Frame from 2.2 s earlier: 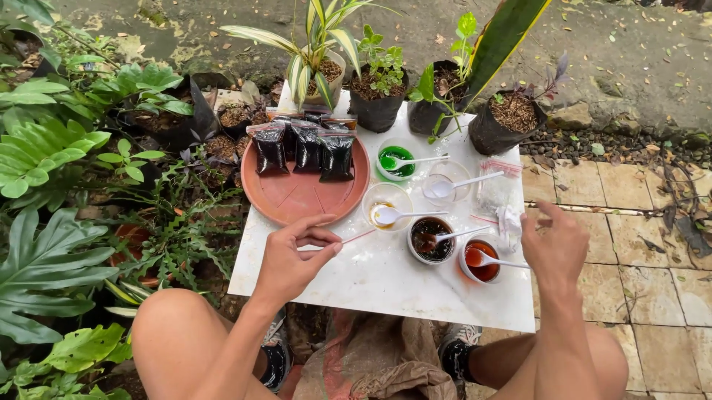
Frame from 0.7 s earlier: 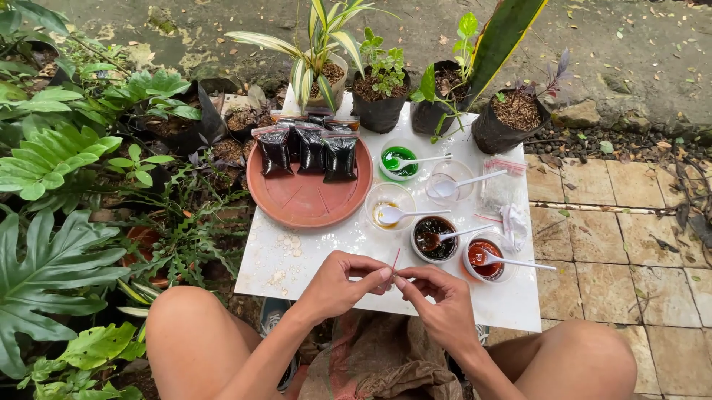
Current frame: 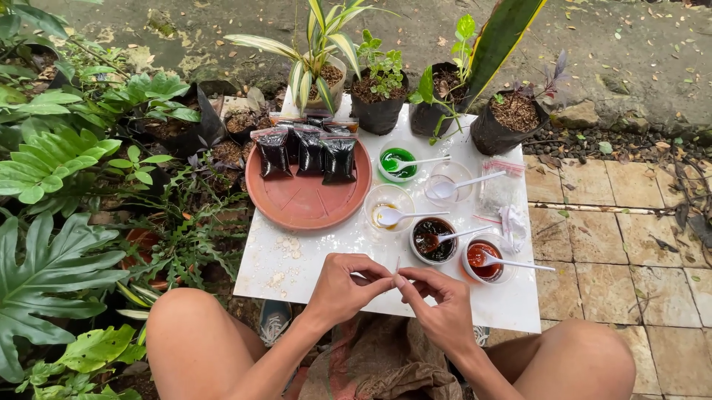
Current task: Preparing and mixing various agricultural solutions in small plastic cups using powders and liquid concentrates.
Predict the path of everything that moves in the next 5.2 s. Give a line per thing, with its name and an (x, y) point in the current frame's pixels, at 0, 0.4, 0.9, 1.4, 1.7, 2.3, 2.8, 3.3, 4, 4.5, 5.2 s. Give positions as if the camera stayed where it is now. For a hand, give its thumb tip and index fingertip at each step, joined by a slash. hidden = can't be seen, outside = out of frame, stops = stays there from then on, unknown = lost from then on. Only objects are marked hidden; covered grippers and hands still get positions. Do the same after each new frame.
left hand: (401, 280)/(396, 280) (404, 285)/(398, 285) (401, 286)/(401, 290) (397, 286)/(400, 292) (395, 289)/(398, 294) (389, 290)/(381, 295) (379, 282)/(372, 287) (379, 283)/(372, 289) (384, 284)/(375, 291) (385, 281)/(377, 290) (358, 247)/(357, 250)
right hand: (397, 281)/(395, 273) (400, 281)/(394, 276) (403, 281)/(397, 280) (402, 283)/(396, 279) (400, 285)/(395, 277) (398, 290)/(397, 299) (412, 284)/(417, 296) (411, 283)/(417, 295) (405, 281)/(408, 287) (403, 280)/(396, 274) (404, 278)/(400, 261)

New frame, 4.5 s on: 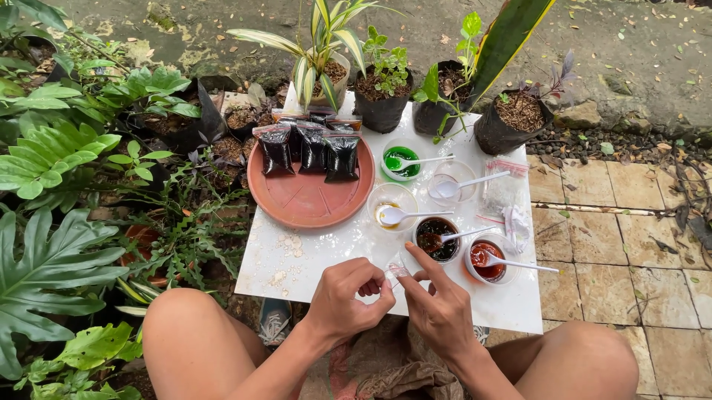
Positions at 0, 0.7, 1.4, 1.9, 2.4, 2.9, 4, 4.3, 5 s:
small clear zip bag: (398, 272) (391, 269) (387, 266) (387, 265) (387, 266) (389, 266) (396, 254) (396, 247) (399, 246)
left hand: (388, 281)/(379, 290) (360, 247)/(360, 249) (364, 242)/(350, 217) (348, 232)/(343, 209) (355, 235)/(350, 211) (363, 240)/(352, 213) (366, 248)/(357, 219) (363, 243)/(352, 216) (369, 255)/(356, 220)
right hand: (405, 280)/(398, 274) (407, 278)/(403, 261) (412, 281)/(405, 266) (415, 282)/(409, 269) (414, 285)/(405, 272) (418, 281)/(402, 272) (424, 273)/(417, 264) (412, 285)/(406, 268) (424, 271)/(420, 274)

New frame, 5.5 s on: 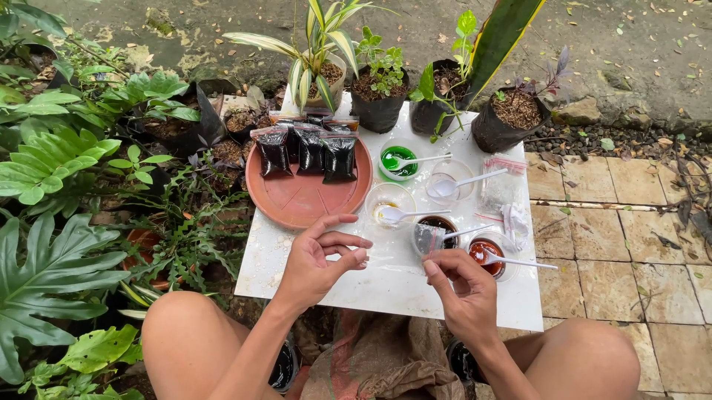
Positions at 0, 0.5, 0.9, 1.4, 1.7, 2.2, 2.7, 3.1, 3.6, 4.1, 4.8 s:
small clear zip bag: (400, 247) (399, 250) (396, 258) (395, 265) (400, 264) (398, 270) (396, 268) (397, 269) (398, 266) (394, 268) (397, 275)
left hand: (365, 253)/(358, 220) (361, 248)/(355, 217) (360, 249)/(365, 238) (362, 251)/(368, 247) (368, 258)/(373, 256) (367, 255)/(373, 254) (371, 257)/(375, 255) (371, 260)/(376, 253) (369, 252)/(369, 256) (367, 254)/(369, 255) (366, 252)/(368, 250)
right hand: (428, 267)/(423, 268) (441, 273)/(418, 264) (424, 280)/(417, 268) (415, 283)/(414, 274) (417, 279)/(412, 273) (408, 296)/(413, 268) (418, 278)/(415, 268) (418, 282)/(413, 272) (414, 287)/(413, 252) (414, 284)/(407, 258) (414, 296)/(412, 289)

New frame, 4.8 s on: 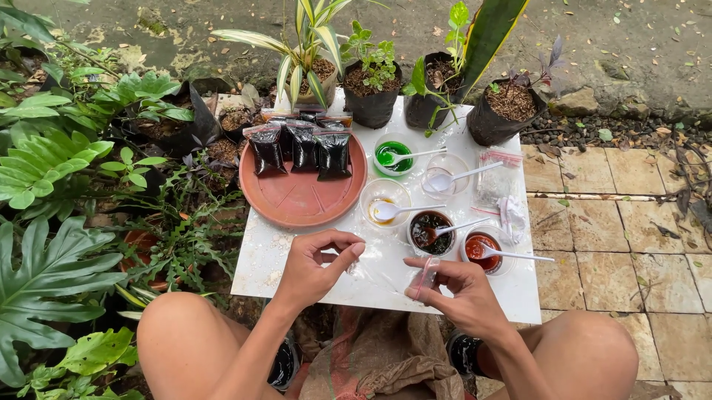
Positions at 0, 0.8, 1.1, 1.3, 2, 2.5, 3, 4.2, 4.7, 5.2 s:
small clear zip bag: (393, 271) (398, 292) (399, 294) (398, 296) (378, 262) stops
plastic cup of dark brown liquid: (429, 232) (429, 232) (429, 232) (429, 232) (429, 232) (429, 232) (429, 232) (431, 235) (431, 235) (421, 250)
white plastic spoon: (454, 228) (454, 228) (454, 228) (454, 228) (454, 228) (454, 228) (454, 228) (454, 228) (448, 231) (439, 243)
left hand: (361, 248)/(364, 246) (396, 305)/(395, 293) (388, 305)/(382, 297) (389, 301)/(386, 296) (371, 262)/(363, 260) (370, 271)/(370, 254) (371, 269)/(374, 253) (369, 268)/(375, 256) (375, 270)/(376, 260) (370, 265)/(374, 261)
right hand: (410, 291)/(409, 284) (398, 307)/(403, 299) (393, 323)/(408, 304) (389, 326)/(412, 303) (394, 294)/(402, 299) (459, 250)/(464, 253) (468, 281)/(509, 214) (420, 259)/(443, 224) (421, 257)/(444, 220) (413, 274)/(433, 236)

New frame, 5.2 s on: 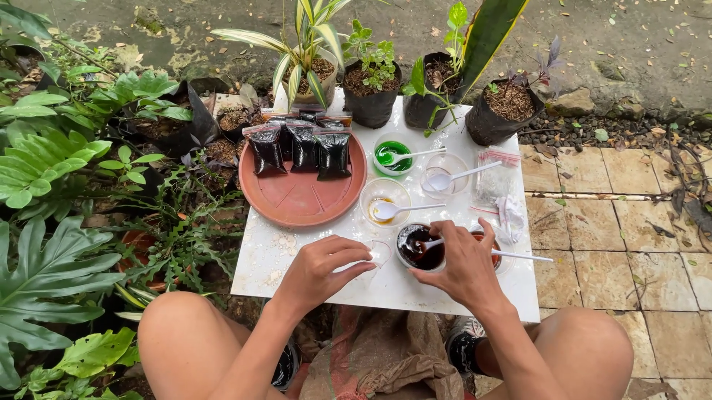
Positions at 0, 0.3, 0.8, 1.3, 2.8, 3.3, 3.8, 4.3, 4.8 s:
plastic cup of dark brown liquid: (421, 248) (409, 258) stops
white plastic spoon: (438, 241) (427, 251) (430, 250) (433, 253) (456, 235) (429, 244) (437, 237) (437, 244) (428, 248)
left hand: (369, 263)/(373, 259) (366, 265)/(370, 259) (365, 263)/(370, 259) (369, 264)/(372, 252) (374, 265)/(375, 245) (379, 269)/(376, 242) (377, 267)/(377, 248) stops
right hand: (412, 272)/(432, 235) (403, 282)/(421, 246) (409, 271)/(434, 223) (440, 247)/(450, 236) (483, 226)/(479, 227) (450, 248)/(445, 242) (466, 237)/(459, 233) (458, 234)/(456, 234) (440, 236)/(437, 237)

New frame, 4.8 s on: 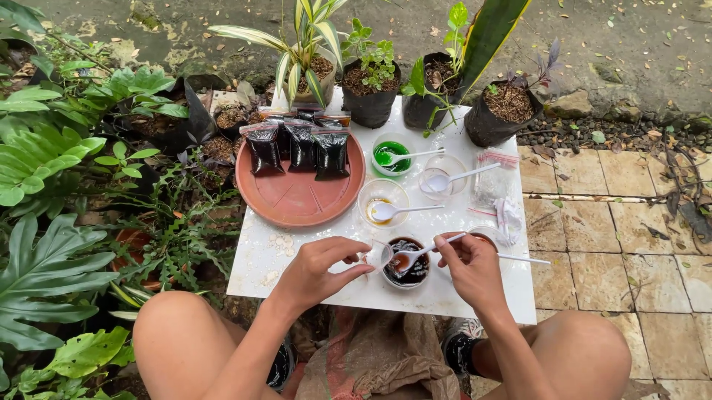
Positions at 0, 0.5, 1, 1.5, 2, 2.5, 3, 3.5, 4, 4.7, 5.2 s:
white plastic spoon: (426, 250) (432, 247) (449, 239) (439, 238) (423, 249) (450, 232) (428, 252) (429, 251) (431, 248) (447, 237) (424, 246)
right hand: (438, 238)/(435, 239) (447, 237)/(444, 238) (471, 231)/(467, 232) (469, 233)/(464, 233) (445, 251)/(442, 246) (478, 230)/(473, 229) (444, 242)/(441, 241) (436, 242)/(435, 242) (443, 241)/(442, 240) (475, 232)/(471, 231) (449, 249)/(445, 243)

